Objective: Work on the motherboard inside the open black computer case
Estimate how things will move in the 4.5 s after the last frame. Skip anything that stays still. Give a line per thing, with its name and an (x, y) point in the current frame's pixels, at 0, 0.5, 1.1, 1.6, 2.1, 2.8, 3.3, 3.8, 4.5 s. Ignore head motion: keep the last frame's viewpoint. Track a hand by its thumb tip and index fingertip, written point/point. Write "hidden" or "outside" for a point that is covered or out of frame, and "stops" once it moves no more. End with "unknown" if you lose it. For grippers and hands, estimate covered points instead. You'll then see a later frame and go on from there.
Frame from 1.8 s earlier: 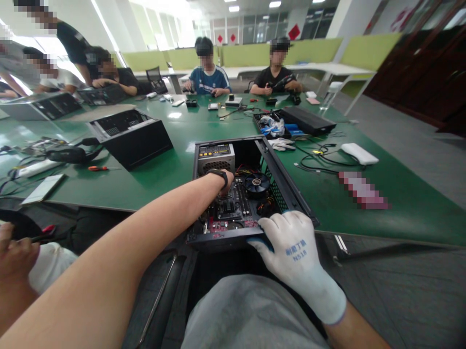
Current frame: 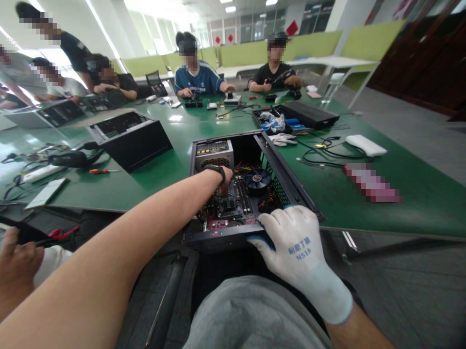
open black computer case with motherboard: (242, 190) (243, 189) (243, 188) (243, 189) (243, 188) (243, 188) (242, 189) (243, 190) (229, 142)
left hand: (221, 197)/(225, 186) (220, 196)/(225, 186) (221, 197)/(225, 187) (222, 197)/(225, 186) (222, 197)/(225, 188) (225, 197)/(224, 189) (230, 196)/(225, 187) (245, 172)/(235, 176) (207, 118)/(209, 131)
right hand: (252, 235)/(261, 224) (252, 237)/(261, 224) (251, 236)/(260, 224) (251, 236)/(261, 224) (251, 236)/(261, 224) (251, 235)/(261, 224) (251, 235)/(260, 224) (252, 234)/(262, 225) (235, 151)/(243, 144)

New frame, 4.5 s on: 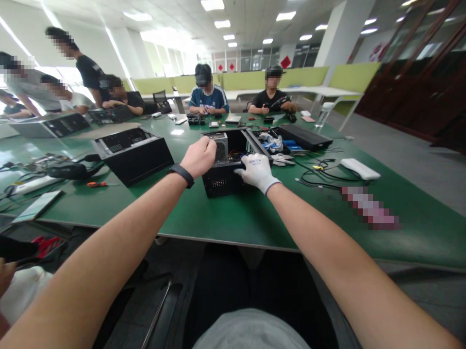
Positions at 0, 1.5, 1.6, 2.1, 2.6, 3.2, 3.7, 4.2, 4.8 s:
open black computer case with motherboard: (232, 163) (244, 214) (244, 214) (244, 214) (244, 214) (245, 214) (244, 215) (242, 216) (241, 216)
left hand: (213, 141)/(213, 152) (226, 214)/(227, 208) (224, 216)/(227, 208) (223, 223)/(228, 209) (224, 221)/(228, 208) (225, 223)/(228, 208) (224, 221)/(228, 207) (225, 221)/(226, 208) (228, 216)/(226, 207)
right hand: (237, 170)/(245, 164) (260, 269)/(261, 258) (259, 269)/(261, 259) (259, 268)/(262, 258) (259, 268)/(262, 258) (259, 269)/(261, 258) (259, 269)/(261, 257) (258, 273)/(261, 259) (299, 268)/(304, 239)

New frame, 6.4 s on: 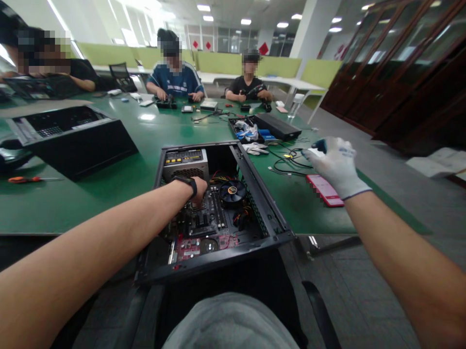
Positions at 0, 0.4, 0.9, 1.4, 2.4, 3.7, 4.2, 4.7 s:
open black computer case with motherboard: (211, 207) (211, 207) (215, 205) (215, 205) (215, 205) (217, 206) (211, 173) (205, 140)
right hand: (307, 150)/(319, 149) (234, 239)/(237, 210) (215, 271)/(225, 248) (216, 267)/(230, 253) (216, 266)/(232, 253) (222, 262)/(233, 250) (212, 190)/(226, 184) (209, 148)/(213, 140)

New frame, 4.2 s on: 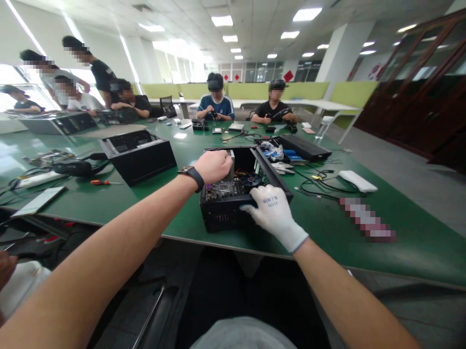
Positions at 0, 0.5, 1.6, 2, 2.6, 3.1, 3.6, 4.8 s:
open black computer case with motherboard: (239, 189) (233, 158) (245, 212) stops
left hand: (229, 158)/(226, 167) (215, 164)/(213, 173) (228, 213)/(229, 208) (225, 218)/(228, 206) (222, 216)/(227, 206) (221, 215)/(228, 205) (224, 215)/(229, 206) (224, 219)/(228, 206)
right hand: (242, 204)/(254, 200) (238, 166)/(241, 159) (254, 256)/(260, 247) (254, 260)/(262, 251) stops

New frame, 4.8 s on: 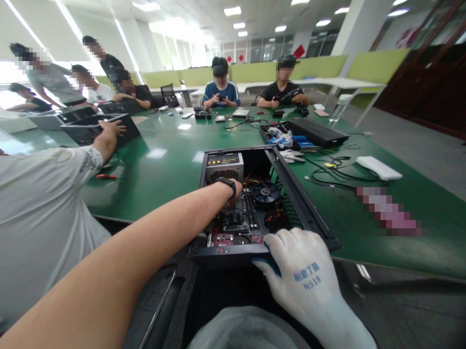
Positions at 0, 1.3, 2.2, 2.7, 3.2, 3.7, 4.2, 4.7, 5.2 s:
open black computer case with motherboard: (252, 206) (253, 204) (253, 205) (253, 205) (252, 205) (253, 204) (245, 172) (238, 148) (246, 177)
right hand: (262, 255)/(268, 247) (259, 257)/(267, 247) (260, 258)/(267, 247) (260, 257)/(267, 246) (260, 257)/(268, 246) (254, 256)/(270, 250) (245, 186)/(258, 180) (243, 159)/(247, 150) (245, 200)/(256, 194)

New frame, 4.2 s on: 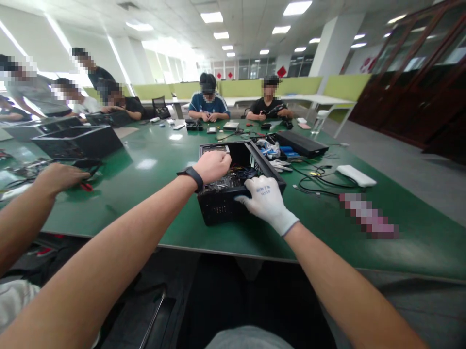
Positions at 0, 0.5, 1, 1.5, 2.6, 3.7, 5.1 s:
open black computer case with motherboard: (236, 182) (229, 159) (237, 188) (245, 217) stops
left hand: (228, 156)/(226, 169) (212, 158)/(211, 169) (229, 184)/(228, 177) (226, 216)/(227, 213) (221, 220)/(225, 210) (222, 218)/(225, 208) (243, 205)/(235, 202)
right hand: (236, 197)/(249, 190) (234, 169)/(237, 161) (236, 211)/(248, 204) (251, 271)/(259, 262) (251, 271)/(260, 260) (252, 271)/(260, 260) (253, 267)/(260, 261)

